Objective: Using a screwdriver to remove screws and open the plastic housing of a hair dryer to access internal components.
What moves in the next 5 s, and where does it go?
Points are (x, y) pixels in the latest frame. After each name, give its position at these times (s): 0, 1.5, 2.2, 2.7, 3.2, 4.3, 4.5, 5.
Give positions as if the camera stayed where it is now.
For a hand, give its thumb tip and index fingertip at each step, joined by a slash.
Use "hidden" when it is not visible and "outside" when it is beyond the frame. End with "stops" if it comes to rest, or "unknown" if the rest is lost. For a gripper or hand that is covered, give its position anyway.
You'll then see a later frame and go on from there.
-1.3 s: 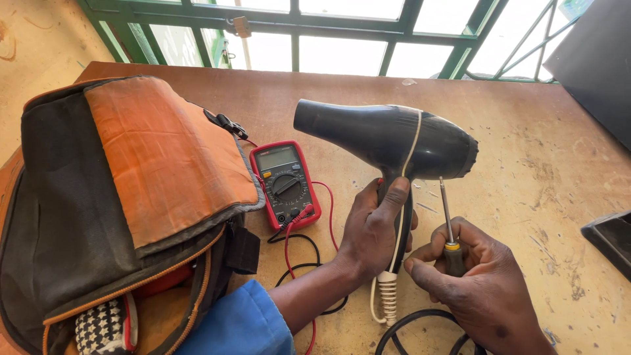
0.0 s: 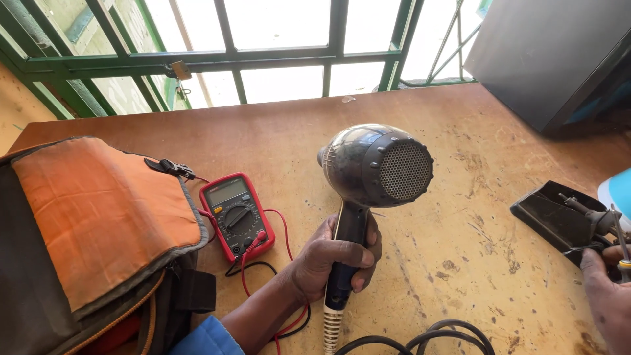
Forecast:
black hair dryer: (360, 173) (361, 181) (359, 182) (355, 182) (351, 178) (326, 168) (335, 170) (333, 170)
black and yellow screwdriver: (625, 262) (446, 247) (443, 235) (429, 239) (440, 227) (405, 204) (406, 210) (408, 204)
left hand: (369, 260)/(371, 244) (385, 258)/(371, 246) (379, 258)/(369, 246) (376, 257)/(364, 247) (381, 248)/(366, 241) (339, 188)/(339, 214) (334, 187)/(338, 206) (337, 191)/(340, 210)
right hand: (593, 250)/(606, 255) (441, 242)/(450, 239) (450, 225)/(449, 249) (430, 255)/(436, 242) (452, 235)/(457, 234) (408, 205)/(416, 199) (419, 194)/(414, 208) (415, 202)/(420, 201)

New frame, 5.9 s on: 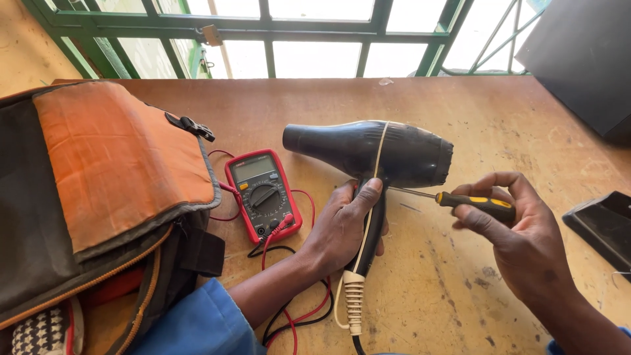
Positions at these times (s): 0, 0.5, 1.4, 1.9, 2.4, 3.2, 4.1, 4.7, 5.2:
black hair dryer: (373, 155) (374, 156) (381, 160) (382, 163) (384, 164) (380, 156) stops
black and yellow screwdriver: (454, 200) (453, 203) (461, 202) (463, 202) (464, 206) (468, 204) (463, 202) stops
left hand: (376, 178)/(377, 198) (377, 177)/(377, 206) (381, 182)/(382, 213) (377, 183)/(383, 217) (376, 184)/(383, 220) (377, 182)/(381, 209) (378, 180)/(381, 206) (379, 180)/(380, 205) (389, 189)/(386, 204)
right hand: (460, 204)/(472, 191) (471, 187)/(462, 206) (470, 203)/(482, 198) (468, 209)/(487, 195) (484, 194)/(478, 208) (476, 205)/(485, 202) (481, 191)/(481, 196) (484, 189)/(460, 197) (482, 201)/(466, 189)

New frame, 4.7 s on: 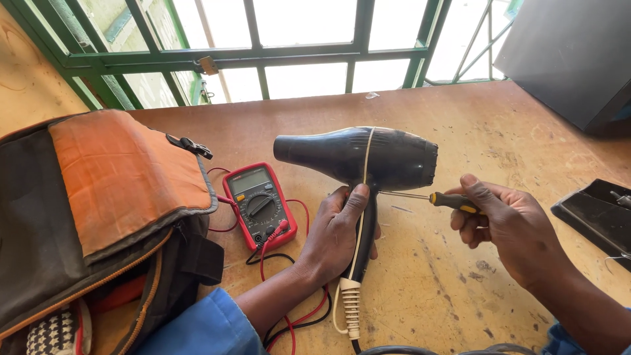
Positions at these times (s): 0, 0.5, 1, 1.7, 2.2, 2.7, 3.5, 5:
black hair dryer: (362, 160) (364, 161) (367, 148) (376, 134) (369, 128) (378, 131) (378, 140) (368, 157)
black and yellow screwdriver: (445, 200) (445, 199) (457, 211) (454, 209) (475, 197) (479, 203) (471, 200) (472, 204)
left hand: (364, 183)/(369, 207) (373, 189)/(373, 205) (381, 205)/(366, 213) (382, 186)/(366, 201) (349, 167)/(381, 180) (361, 173)/(385, 188) (374, 180)/(380, 197) (370, 188)/(350, 214)
right hand: (465, 185)/(445, 195) (464, 196)/(451, 188) (459, 216)/(462, 212) (454, 215)/(454, 213) (473, 204)/(484, 193) (472, 212)/(482, 198) (467, 208)/(479, 191) (464, 210)/(466, 203)

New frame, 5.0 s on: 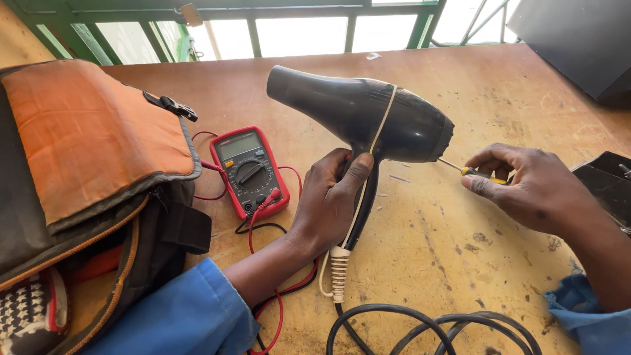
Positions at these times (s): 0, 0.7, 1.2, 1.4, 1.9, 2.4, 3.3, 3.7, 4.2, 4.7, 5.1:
black hair dryer: (367, 120) (378, 106) (403, 116) (395, 120) (396, 118) (420, 128) (430, 111) (436, 112) (406, 112) (390, 103) (396, 106)
black and yellow screwdriver: (473, 175) (477, 183) (477, 183) (477, 183) (477, 183) (477, 183) (477, 183) (477, 183) (480, 170) (507, 168) (505, 170)
left hand: (367, 154)/(345, 183) (373, 153)/(377, 170) (408, 167)/(394, 171) (403, 163)/(391, 176) (406, 168)/(392, 172) (420, 184)/(409, 174) (409, 163)/(433, 162) (412, 169)/(437, 169) (383, 161)/(405, 165) (372, 153)/(392, 153) (378, 156)/(396, 155)
right hand: (464, 180)/(466, 174) (368, 246)/(372, 224) (385, 247)/(377, 231) (391, 245)/(374, 229) (406, 259)/(385, 236) (478, 157)/(475, 123) (389, 232)/(420, 180) (396, 243)/(424, 197) (483, 181)/(477, 167) (503, 189)/(526, 158) (496, 187)/(516, 162)

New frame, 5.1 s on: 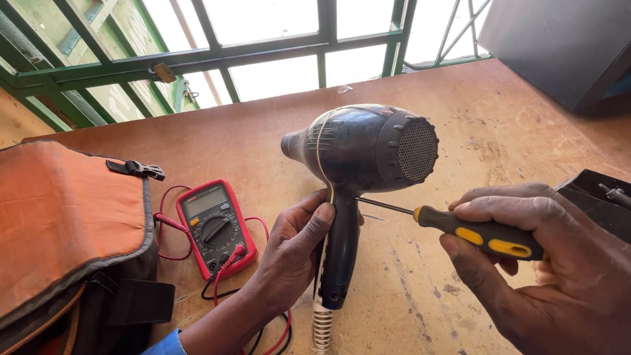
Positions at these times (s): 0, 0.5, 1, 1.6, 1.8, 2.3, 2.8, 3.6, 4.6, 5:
black hair dryer: (347, 153) (356, 157) (364, 159) (361, 158) (359, 159) (356, 159) (351, 157) (337, 158) (330, 143) (385, 146)
black and yellow screwdriver: (449, 222) (459, 231) (475, 231) (478, 228) (473, 230) (469, 222) (458, 212) (431, 212) (503, 196) (466, 196)
left hand: (331, 207)/(357, 199) (339, 212)/(362, 204) (343, 215)/(367, 203) (343, 214)/(365, 203) (342, 214)/(362, 200) (343, 213)/(360, 200) (345, 211)/(359, 200) (345, 215)/(345, 206) (346, 220)/(329, 183) (361, 230)/(349, 179)
right hand: (445, 238)/(460, 211) (447, 251)/(469, 214) (456, 251)/(497, 212) (438, 267)/(501, 197) (451, 252)/(489, 212) (448, 239)/(480, 206) (453, 221)/(469, 197) (437, 213)/(443, 195) (499, 168)/(481, 168) (470, 173)/(443, 176)

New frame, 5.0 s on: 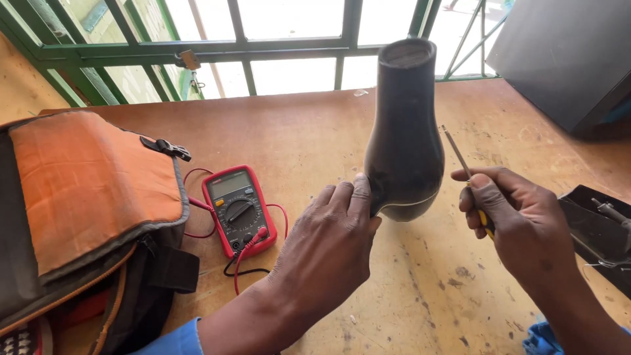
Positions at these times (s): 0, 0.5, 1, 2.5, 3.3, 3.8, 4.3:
black hair dryer: (404, 148) (311, 97) (294, 94) (392, 164) (341, 140) (328, 142) (270, 82)
black and yellow screwdriver: (477, 195) (433, 211) hidden hidden (433, 224) stops
black hair dryer rear housing cover: hidden hidden hidden hidden (433, 178) (439, 181) (435, 155)
left hand: (376, 221)/(368, 175) (315, 147)/(327, 151) (294, 141)/(315, 147) (370, 234)/(371, 195) (345, 208)/(345, 187) (328, 187)/(342, 189) (248, 142)/(287, 136)
right hand: (476, 179)/(451, 180) (409, 218)/(410, 233) (334, 222)/(339, 220) (400, 248)/(389, 230) (416, 276)/(395, 244) (434, 256)/(425, 239) (474, 226)/(450, 224)

